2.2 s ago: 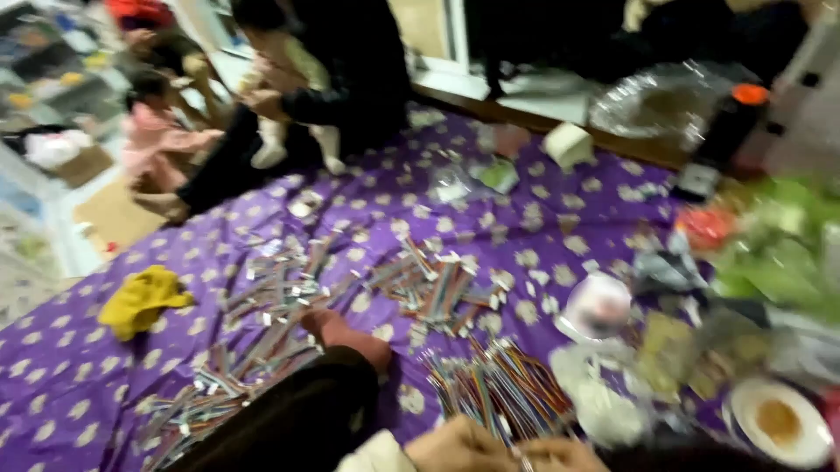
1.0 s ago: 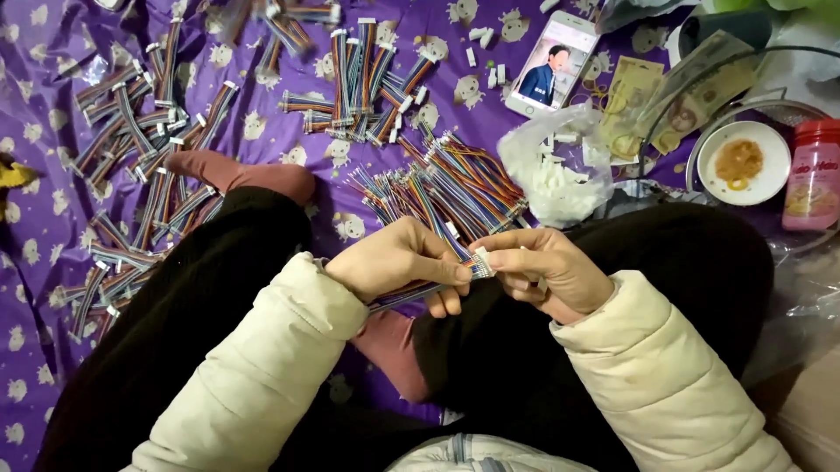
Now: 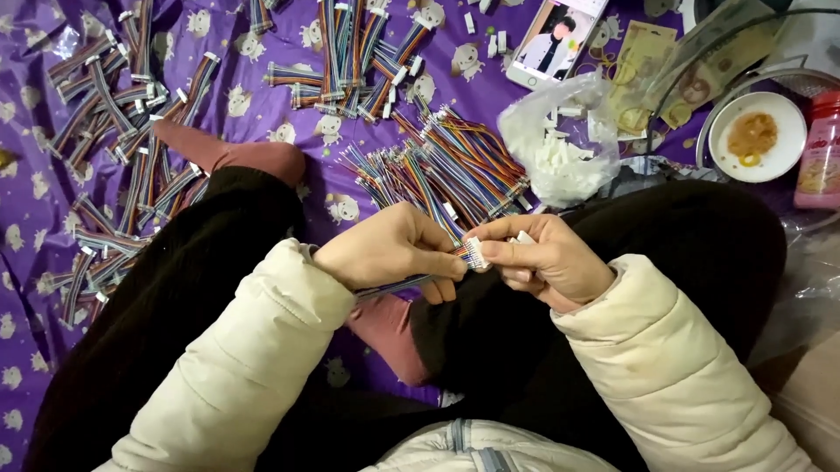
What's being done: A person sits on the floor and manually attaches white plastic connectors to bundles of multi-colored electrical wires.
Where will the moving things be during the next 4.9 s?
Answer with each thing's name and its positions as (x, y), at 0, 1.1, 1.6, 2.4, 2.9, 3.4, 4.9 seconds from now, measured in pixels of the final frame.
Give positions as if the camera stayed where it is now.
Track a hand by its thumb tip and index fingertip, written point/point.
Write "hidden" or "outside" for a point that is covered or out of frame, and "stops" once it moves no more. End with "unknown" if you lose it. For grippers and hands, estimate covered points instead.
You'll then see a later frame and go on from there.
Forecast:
multicolored ribbon cable: (417, 277) (415, 282) (412, 275) (416, 265) (394, 252) (391, 258) (324, 105)
handful of white plastic connectors: (524, 243) (516, 249) (507, 256) (507, 254) (509, 244) (507, 243) (515, 256)
left hand: (459, 270)/(455, 279) (455, 263)/(459, 280) (444, 264)/(444, 285) (443, 263)/(429, 271) (452, 252)/(439, 243) (453, 246)/(444, 254) (444, 205)/(468, 200)
right hand: (488, 250)/(477, 236) (474, 248)/(473, 236) (468, 251)/(466, 245) (470, 251)/(465, 243) (476, 239)/(469, 233) (475, 239)/(467, 235) (497, 206)/(486, 233)

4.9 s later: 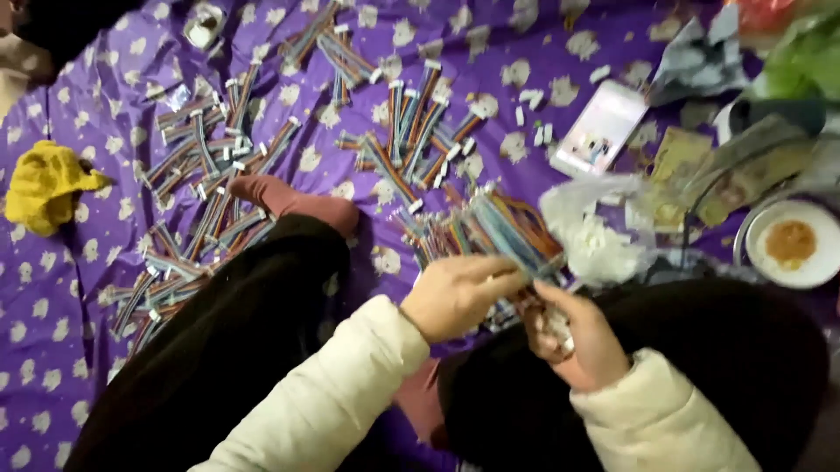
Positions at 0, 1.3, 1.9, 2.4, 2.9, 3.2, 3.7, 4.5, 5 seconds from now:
multicolored ribbon cable: (505, 236) (483, 270) (469, 276) (462, 281) (469, 361) (470, 365) (469, 366) (466, 369) (464, 371)
handful of white plastic connectors: (558, 330) (522, 333) (520, 336) (519, 341) (531, 337) (539, 335) (534, 334) stops
left hand: (501, 278)/(522, 277) (497, 315)/(502, 320) (487, 295)/(492, 299) (460, 254)/(473, 268) (510, 319)/(509, 327) (513, 321)/(513, 332) (508, 322)/(510, 323) (500, 323)/(503, 329) (508, 330)/(504, 341)
right hand: (545, 280)/(531, 305) (484, 332)/(500, 354) (488, 341)/(489, 347) (483, 350)/(489, 360) (504, 301)/(502, 314) (518, 299)/(504, 304) (515, 296)/(509, 305) (509, 293)/(512, 330) (497, 307)/(495, 322)

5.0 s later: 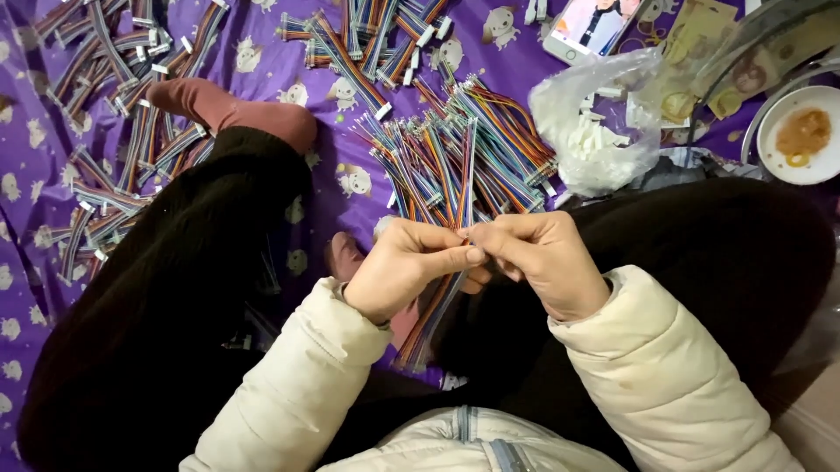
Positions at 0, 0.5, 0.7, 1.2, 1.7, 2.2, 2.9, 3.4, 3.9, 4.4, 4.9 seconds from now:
multicolored ribbon cable: (440, 304) (440, 303) (444, 299) (446, 281) (440, 289) (407, 275) (408, 280) (411, 283) (415, 291) (409, 286) (406, 286)
handful of white plastic connectors: (517, 263) (516, 268) hidden hidden hidden (502, 246) (505, 261) (517, 276) (520, 276) (524, 276) (519, 254)
left hand: (489, 255)/(483, 268) (491, 249)/(490, 258) (483, 247)/(485, 265) (485, 236)/(492, 244) (483, 237)/(489, 251) (456, 235)/(459, 246) (460, 249)/(461, 259) (461, 265)/(461, 273) (468, 288)/(468, 293) (454, 281)/(454, 288) (452, 276)/(452, 287)
right hand: (475, 230)/(474, 247) (492, 220)/(477, 223) (495, 224)/(473, 235) (499, 200)/(495, 234) (488, 208)/(479, 219) (496, 228)/(474, 202) (470, 239)/(456, 228) (480, 245)/(474, 247) (481, 271)/(472, 258) (490, 265)/(477, 248) (486, 257)/(475, 244)

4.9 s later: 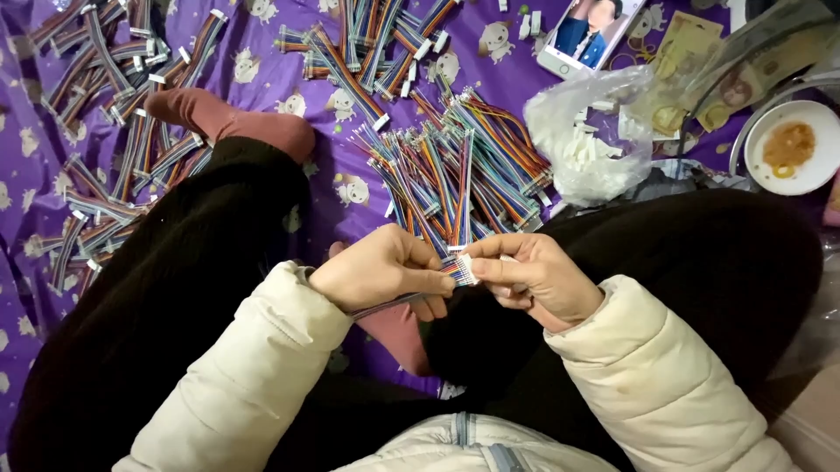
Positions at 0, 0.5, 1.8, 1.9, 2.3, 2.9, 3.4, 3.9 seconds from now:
multicolored ribbon cable: (400, 296) (402, 295) (407, 272) (408, 270) (404, 253) (407, 268) (405, 290) (405, 282)
left hand: (446, 287)/(446, 297) (449, 276)/(451, 289) (452, 265)/(444, 286) (453, 265)/(447, 284) (452, 251)/(454, 239) (457, 259)/(444, 260) (453, 272)/(446, 274) (456, 270)/(440, 280)
right hand: (479, 267)/(468, 255) (466, 267)/(466, 256) (472, 251)/(469, 246) (472, 250)/(471, 244) (490, 240)/(475, 235) (478, 238)/(473, 235) (476, 253)/(469, 246) (475, 251)/(468, 244)

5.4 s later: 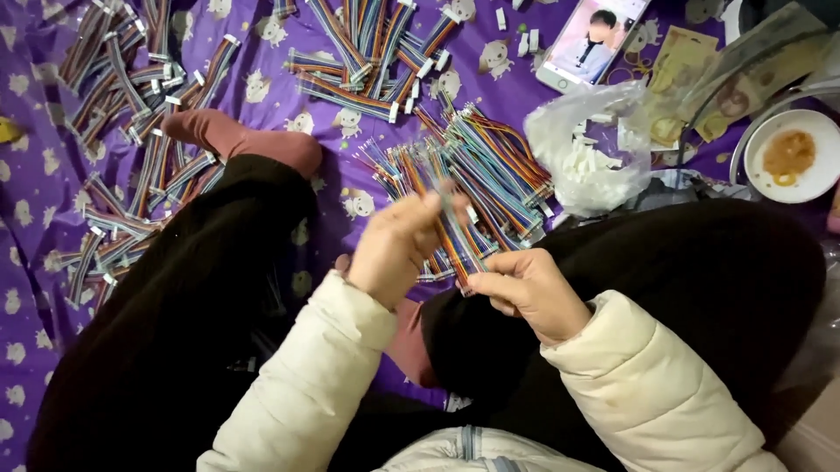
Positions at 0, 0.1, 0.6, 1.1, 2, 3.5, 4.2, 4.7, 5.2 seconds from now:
multicolored ribbon cable: (453, 229) (447, 222) (440, 193) (454, 188) (417, 223) (436, 312) (434, 320) (443, 293) (439, 300)
handful of white plastic connectors: hidden hidden hidden hidden hidden (522, 253) hidden hidden (501, 251)
left hand: (434, 191)/(453, 195) (409, 174)/(431, 164) (478, 250)/(481, 249) (462, 243)/(481, 242) (363, 170)/(387, 165) (475, 262)/(484, 265) (477, 267)/(491, 271) (479, 253)/(489, 253) (481, 273)/(494, 276)
right hand: (469, 283)/(475, 293) (472, 284)/(476, 294) (470, 275)/(469, 278) (477, 264)/(478, 286) (456, 277)/(446, 289) (488, 241)/(474, 244) (481, 254)/(465, 250) (495, 238)/(480, 237) (502, 235)/(479, 220)

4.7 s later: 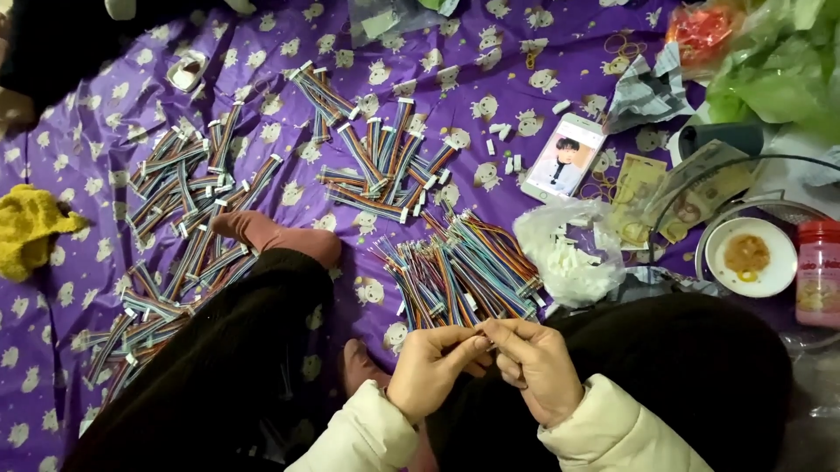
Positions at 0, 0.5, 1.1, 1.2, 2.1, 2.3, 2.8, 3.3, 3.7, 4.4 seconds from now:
multicolored ribbon cable: (449, 380) (446, 386) (445, 382) (443, 382) (434, 379) (432, 375) (427, 385) (433, 367) stops
handful of white plastic connectors: hidden (502, 343) (500, 352) (499, 352) (484, 352) (480, 344) (474, 354) hidden hidden hidden
left hand: (482, 343)/(490, 343) (484, 362)/(495, 365) (479, 359)/(492, 361) (479, 358)/(491, 364) (467, 351)/(479, 355) (470, 355)/(481, 358) (468, 369)/(477, 373) (474, 363)/(472, 371) stops
right hand: (495, 330)/(482, 329) (502, 328)/(481, 313) (496, 333)/(478, 317) (492, 332)/(477, 320) (484, 345)/(462, 334) (484, 345)/(465, 341) (474, 354)/(456, 347) (502, 343)/(488, 329) stops

